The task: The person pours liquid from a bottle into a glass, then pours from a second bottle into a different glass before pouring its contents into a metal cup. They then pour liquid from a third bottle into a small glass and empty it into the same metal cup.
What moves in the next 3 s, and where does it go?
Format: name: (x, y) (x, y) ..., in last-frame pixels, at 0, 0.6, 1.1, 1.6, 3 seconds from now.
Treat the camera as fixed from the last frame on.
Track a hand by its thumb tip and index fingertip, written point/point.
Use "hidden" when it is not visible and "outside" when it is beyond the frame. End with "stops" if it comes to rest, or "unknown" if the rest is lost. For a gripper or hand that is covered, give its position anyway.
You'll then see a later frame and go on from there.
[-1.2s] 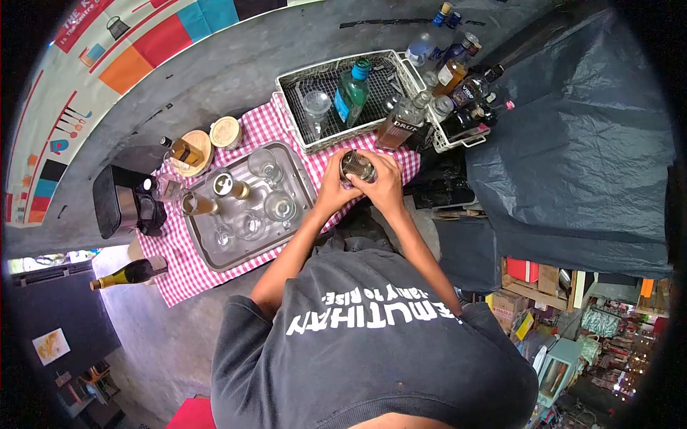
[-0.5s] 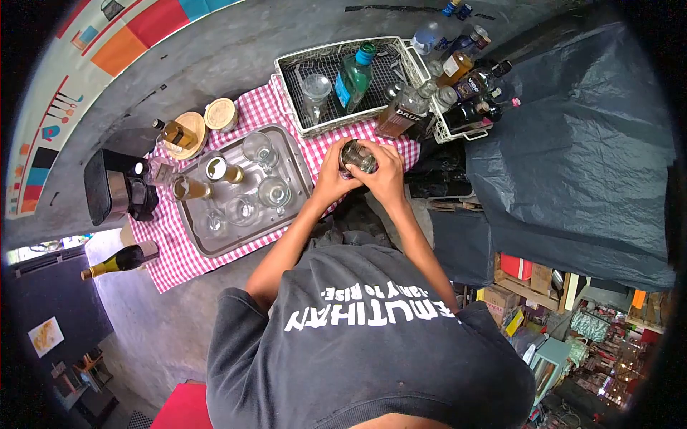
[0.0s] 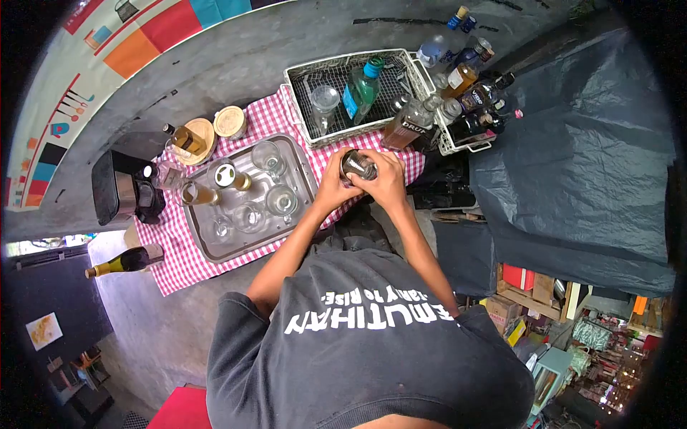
small clear shot glass: (362, 166) (369, 160) (381, 162) (374, 143) (372, 135)
metal cup: (354, 167) (346, 163) (338, 157) (339, 156) (342, 151)
left hand: (362, 188)/(348, 149) (359, 181)/(343, 148) (348, 171)/(328, 143) (347, 171)/(330, 143) (347, 184)/(337, 167)
right hand: (352, 176)/(361, 154) (358, 165)/(371, 151) (363, 169)/(376, 151) (359, 154)/(372, 137) (375, 192)/(382, 179)

